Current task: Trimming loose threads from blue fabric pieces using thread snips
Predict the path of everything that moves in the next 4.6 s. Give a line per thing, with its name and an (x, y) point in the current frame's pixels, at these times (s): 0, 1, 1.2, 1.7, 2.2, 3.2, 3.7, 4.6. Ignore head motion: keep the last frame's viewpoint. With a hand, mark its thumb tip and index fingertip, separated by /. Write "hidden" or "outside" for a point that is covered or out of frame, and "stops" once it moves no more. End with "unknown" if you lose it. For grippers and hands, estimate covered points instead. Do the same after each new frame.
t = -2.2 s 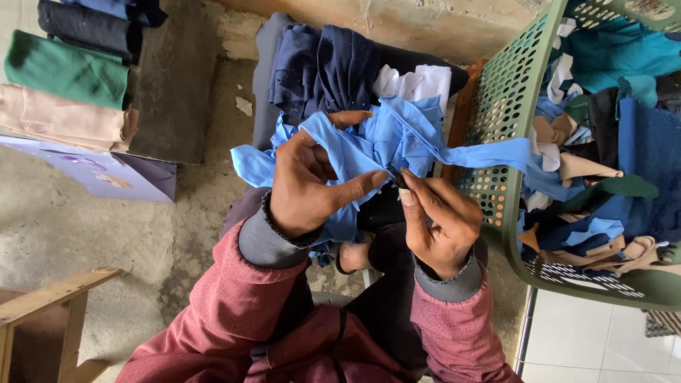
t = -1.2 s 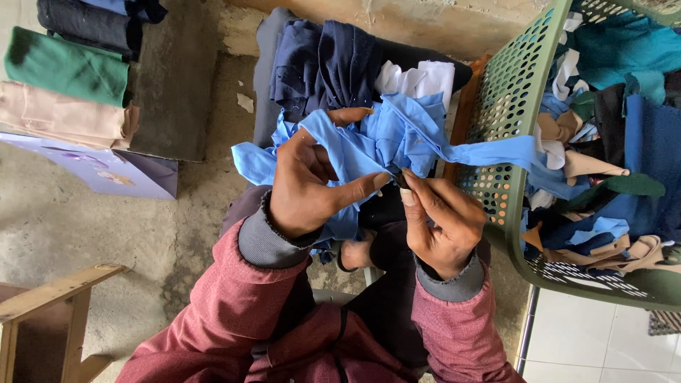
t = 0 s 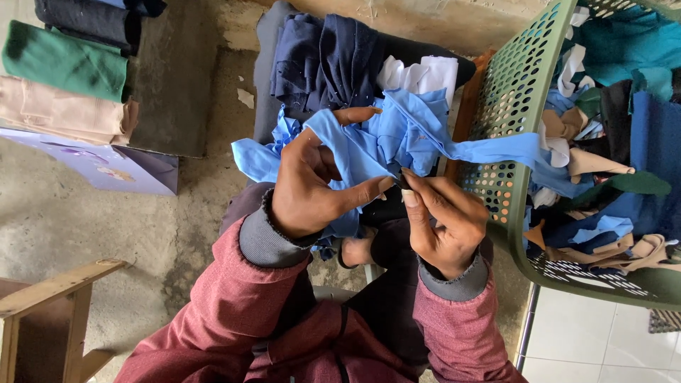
metal thread snips: (400, 178) (403, 182) (402, 180) (401, 179) (402, 180) (401, 180) (400, 179) (433, 183)
light blue fabric strip: (347, 151) (347, 151) (347, 152) (349, 152) (349, 153) (352, 154) (352, 154) (359, 157)
left hand: (393, 185)/(373, 119) (392, 183)/(375, 119) (393, 185)/(377, 119) (394, 186)/(380, 123) (396, 186)/(379, 122) (395, 186)/(382, 126) (396, 188)/(386, 127) (391, 177)/(383, 158)
right hand: (410, 191)/(408, 174) (413, 192)/(410, 173) (410, 192)/(409, 172) (411, 192)/(407, 175) (411, 192)/(408, 172) (410, 192)/(408, 172) (409, 190)/(407, 174) (408, 181)/(408, 201)

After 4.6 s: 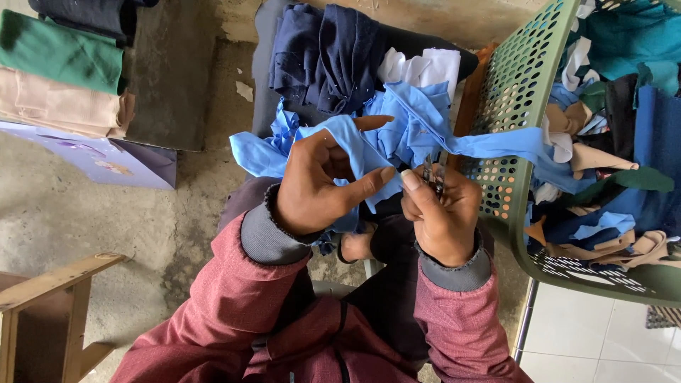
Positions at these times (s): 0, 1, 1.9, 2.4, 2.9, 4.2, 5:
metal thread snips: (434, 178) (399, 173) (401, 175) (404, 176) (399, 176) (433, 177) (443, 183)
left hand: (392, 172)/(384, 152) (389, 179)/(383, 119) (390, 179)/(382, 121) (390, 179)/(382, 118) (391, 182)/(387, 120) (381, 164)/(358, 169) (387, 175)/(393, 136)
right hand: (409, 176)/(409, 196) (408, 183)/(403, 167) (408, 182)/(405, 172) (410, 188)/(409, 166) (405, 184)/(405, 169) (406, 180)/(407, 194) (391, 184)/(401, 166)

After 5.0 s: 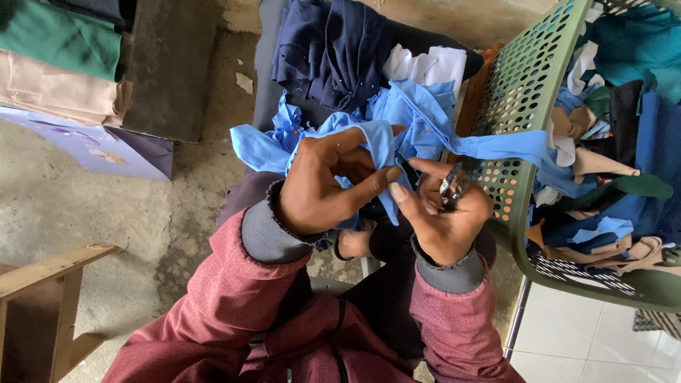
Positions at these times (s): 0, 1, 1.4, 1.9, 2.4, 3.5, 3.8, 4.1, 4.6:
metal thread snips: (451, 184) (447, 170) (439, 179) (402, 172) stops
left hand: (398, 174)/(404, 134) (399, 183)/(388, 170) (388, 172)/(382, 164) (387, 171)/(383, 159) (390, 176)/(389, 158) (391, 177)/(387, 151) stops
right hand: (398, 183)/(409, 165) (402, 166)/(418, 201) (412, 167)/(407, 188) (410, 171)/(402, 155) (409, 171)/(398, 160) (409, 175)/(401, 162) (409, 172)/(401, 162) (410, 172)/(401, 163) (411, 172)/(401, 169)

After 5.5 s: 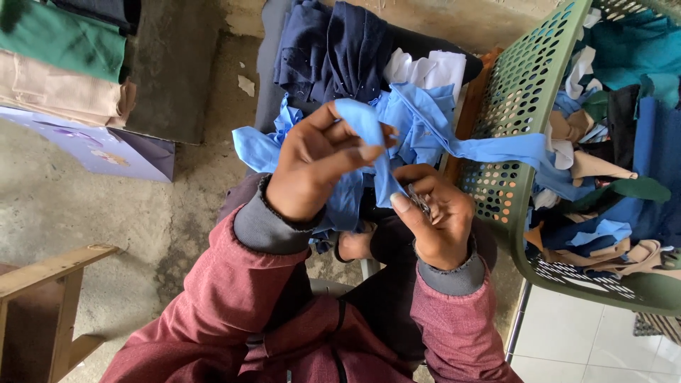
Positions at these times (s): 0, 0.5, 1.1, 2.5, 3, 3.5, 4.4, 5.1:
metal thread snips: (421, 204) (474, 190) (483, 175) (544, 125) (490, 128) (515, 126) (491, 125) (509, 124)
light blue fabric strip: (372, 138) (370, 164) (403, 165) (449, 137) (432, 117) (444, 129) (432, 116) (449, 135)
left hand: (384, 148)/(375, 117) (317, 112)/(316, 110) (365, 159)/(375, 117) (441, 149)/(442, 137) (434, 115)/(432, 97) (427, 156)/(429, 146) (437, 118)/(430, 101) (436, 156)/(442, 127)
right hand: (394, 193)/(405, 209) (439, 194)/(441, 199) (461, 169)/(446, 183) (499, 97)/(501, 155) (433, 132)/(443, 121) (473, 108)/(469, 116) (446, 114)/(445, 136) (479, 102)/(475, 112)

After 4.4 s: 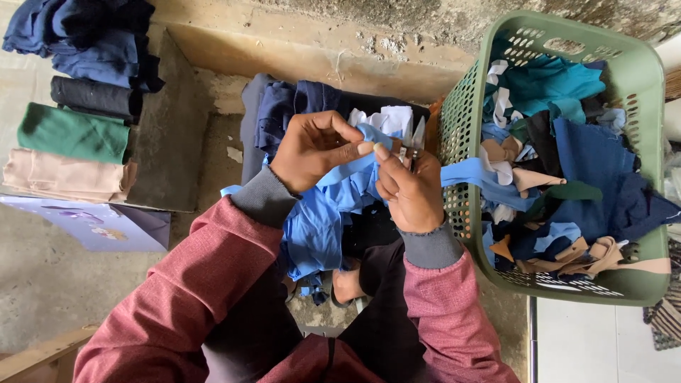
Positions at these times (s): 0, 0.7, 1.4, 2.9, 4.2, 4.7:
metal thread snips: (411, 149) (430, 147) (411, 147) (390, 159) (409, 180) (395, 182)
light blue fabric strip: (367, 149) (387, 162) (373, 144) (331, 107) (333, 148) (340, 155)
left hand: (372, 150)/(365, 138) (378, 179)/(383, 158) (386, 151)/(375, 151) (303, 1)/(308, 12) (348, 160)/(317, 131) (350, 164)/(320, 128)
right hand: (376, 146)/(380, 162) (403, 135)/(404, 143) (372, 149)/(390, 164) (357, 153)/(364, 156) (376, 179)/(378, 170) (388, 197)/(374, 172)

